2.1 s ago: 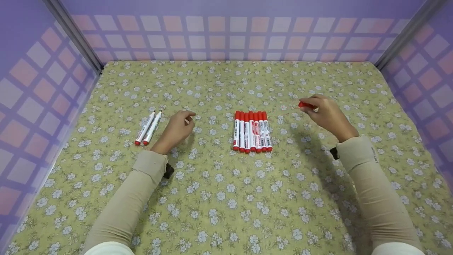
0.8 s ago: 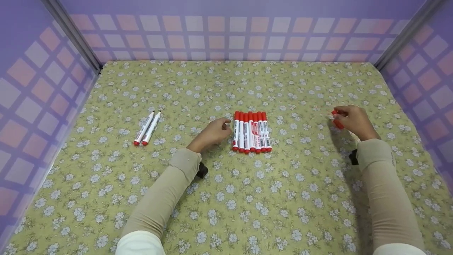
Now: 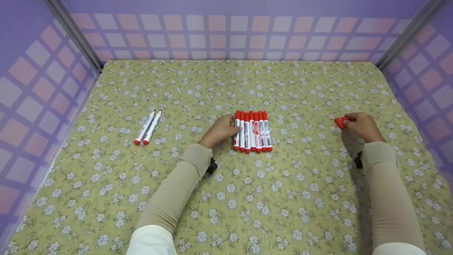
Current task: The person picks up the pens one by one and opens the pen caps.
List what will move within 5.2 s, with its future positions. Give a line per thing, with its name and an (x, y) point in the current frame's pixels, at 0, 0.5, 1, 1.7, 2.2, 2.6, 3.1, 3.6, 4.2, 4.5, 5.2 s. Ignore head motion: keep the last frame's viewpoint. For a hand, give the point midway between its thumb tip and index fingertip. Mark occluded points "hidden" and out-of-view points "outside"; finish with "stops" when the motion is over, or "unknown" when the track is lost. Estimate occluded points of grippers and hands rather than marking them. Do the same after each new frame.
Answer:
white marker with red end: (236, 132) (236, 132) (236, 132) (234, 132) (228, 127) (225, 122) (227, 118) (231, 118) (236, 118) (240, 120) (243, 122)
red marker cap: (237, 115) (237, 115) (236, 115) (236, 115) (234, 111) (236, 110) (237, 111) (244, 115) (250, 117) (255, 119) (257, 120)
left hand: (237, 121) (237, 123) (237, 123) (233, 122) (229, 117) (229, 114) (230, 112) (235, 115) (241, 115) (245, 117) (248, 119)
right hand: (340, 116) (341, 117) (341, 118) (344, 117) (343, 115) (339, 112) (323, 105) (299, 103) (271, 109) (262, 111) (249, 119)

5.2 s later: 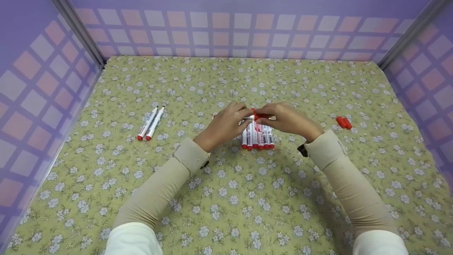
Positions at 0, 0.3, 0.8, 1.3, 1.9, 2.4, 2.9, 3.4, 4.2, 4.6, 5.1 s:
white marker with red end: (246, 118) (246, 120) (249, 123) (250, 123) (251, 123) (250, 123) (249, 124) (251, 123) (243, 123) (223, 120) (189, 110)
red marker cap: (260, 117) (260, 118) (257, 124) (256, 124) (257, 123) (256, 123) (255, 124) (255, 124) (255, 125) (257, 127) (258, 130)
left hand: (251, 116) (251, 117) (249, 121) (249, 122) (251, 121) (250, 122) (249, 122) (249, 122) (241, 124) (222, 119) (192, 108)
right hand: (252, 116) (250, 118) (254, 125) (253, 124) (252, 123) (252, 122) (251, 124) (252, 123) (251, 125) (252, 128) (253, 131)

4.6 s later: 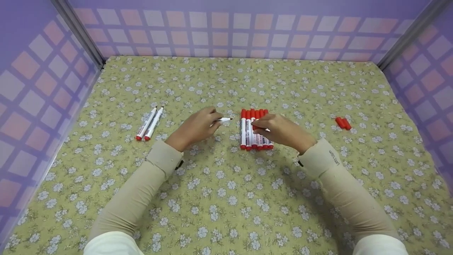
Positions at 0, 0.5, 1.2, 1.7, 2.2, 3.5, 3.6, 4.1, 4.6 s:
white marker with red end: (221, 121) (186, 111) (158, 108) (149, 112) (145, 116) (146, 115) (139, 125) stops
red marker cap: (256, 127) (257, 131) (258, 131) (259, 132) (259, 132) (263, 129) (264, 128) (275, 120) (294, 111)
left hand: (221, 119) (190, 108) (158, 104) (147, 109) (143, 117) (142, 109) (145, 108) (166, 107) (192, 113)
right hand: (251, 129) (252, 132) (253, 131) (254, 132) (256, 132) (259, 129) (260, 128) (269, 118) (290, 109)

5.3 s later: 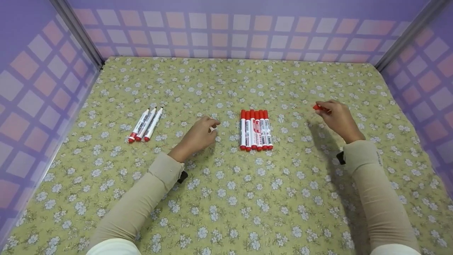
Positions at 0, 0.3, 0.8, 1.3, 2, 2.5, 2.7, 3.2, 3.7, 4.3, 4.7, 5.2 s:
red marker cap: (317, 107) (328, 108) (338, 111) (345, 117) (350, 123) (350, 123) (350, 124) (349, 124) (350, 124) (350, 123) (349, 124) hidden
white marker with red end: (243, 132) (243, 132) (243, 132) (243, 132) (243, 132) (243, 132) (243, 132) (243, 132) (242, 132) (240, 131) (238, 131) (236, 124)
left hand: (217, 124) (224, 129) (232, 134) (234, 134) (235, 128) (238, 124) (241, 125) (244, 123) (244, 126) (242, 126) (242, 125) (239, 117)
right hand: (313, 105) (323, 106) (335, 109) (342, 114) (347, 120) (347, 120) (347, 120) (348, 119) (347, 120) (346, 119) (347, 118) (343, 113)

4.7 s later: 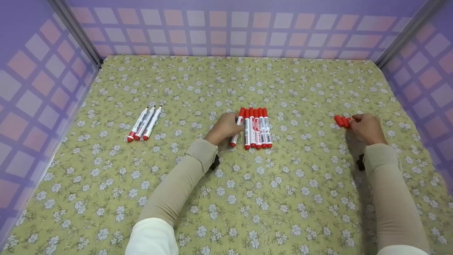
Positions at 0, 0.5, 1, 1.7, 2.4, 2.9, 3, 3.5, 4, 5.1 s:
white marker with red end: (237, 129) (235, 122) (236, 119) (237, 123) (238, 125) (240, 124) (241, 124) stops
red marker cap: (242, 112) (246, 110) (248, 113) (251, 122) stops
right hand: (346, 116) (343, 111) (321, 107) (282, 111) (256, 117) (247, 124) (246, 124) (246, 126) stops

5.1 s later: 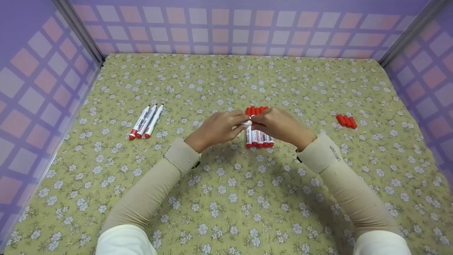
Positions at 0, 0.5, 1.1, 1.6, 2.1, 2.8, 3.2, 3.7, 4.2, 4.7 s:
white marker with red end: (246, 123) (241, 121) (224, 116) (203, 110) (183, 106) (155, 104) (145, 105) (140, 110) (138, 113) (137, 113)
left hand: (247, 121) (243, 120) (228, 113) (208, 107) (186, 101) (156, 100) (145, 101) (138, 106) (135, 110) (134, 111)

